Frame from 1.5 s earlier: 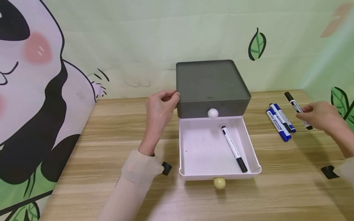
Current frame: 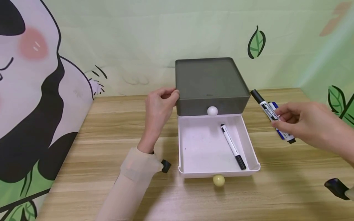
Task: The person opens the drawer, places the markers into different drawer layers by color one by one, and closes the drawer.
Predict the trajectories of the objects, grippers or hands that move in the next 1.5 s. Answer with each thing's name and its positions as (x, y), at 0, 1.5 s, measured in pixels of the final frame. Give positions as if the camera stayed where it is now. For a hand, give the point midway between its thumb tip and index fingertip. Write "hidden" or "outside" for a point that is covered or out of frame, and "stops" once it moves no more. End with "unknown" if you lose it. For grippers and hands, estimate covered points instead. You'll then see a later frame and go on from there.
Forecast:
black-capped white marker: (273, 116) (226, 148)
right hand: (263, 121) (230, 137)

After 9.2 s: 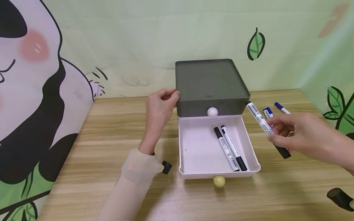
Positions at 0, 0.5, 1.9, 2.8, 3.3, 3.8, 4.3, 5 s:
black-capped white marker: (268, 130) (257, 135) (228, 144) (217, 150) stops
right hand: (257, 131) (247, 136) (221, 143) (226, 152) (222, 175) (215, 180) (212, 178) (212, 176)

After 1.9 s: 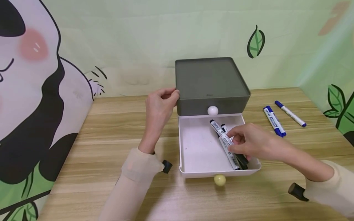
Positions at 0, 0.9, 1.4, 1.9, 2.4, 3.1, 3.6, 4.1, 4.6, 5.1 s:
white drawer with yellow knob: (217, 147) (217, 147) (217, 147) (217, 147) (217, 147) (217, 146) (216, 141) (214, 135) (213, 131) (212, 128)
black-capped white marker: (228, 151) (228, 151) (228, 151) (228, 151) (228, 151) (228, 147) (226, 140) (224, 132) (223, 127) (223, 123)
black-capped white marker: (228, 142) (217, 149) (217, 149) (217, 149) (217, 149) (217, 148) (216, 140) (213, 132) (213, 127) (213, 124)
right hand: (221, 142) (226, 151) (222, 174) (216, 179) (213, 177) (212, 175) (210, 165) (208, 154) (206, 145) (206, 137)

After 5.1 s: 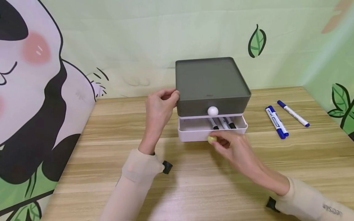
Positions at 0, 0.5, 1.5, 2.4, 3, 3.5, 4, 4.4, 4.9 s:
yellow drawer with dark knob: hidden (207, 135) (207, 135) (207, 135) (208, 135) (209, 140) (212, 148) (213, 153) (213, 157)
right hand: (206, 137) (205, 129) (206, 125) (203, 136) (202, 136) (204, 146) (208, 162) (208, 174) (208, 184)

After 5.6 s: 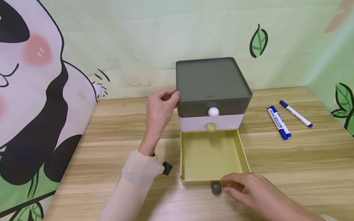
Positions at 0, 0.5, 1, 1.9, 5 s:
right hand: (216, 181) (229, 164) (246, 146) (278, 116) unknown

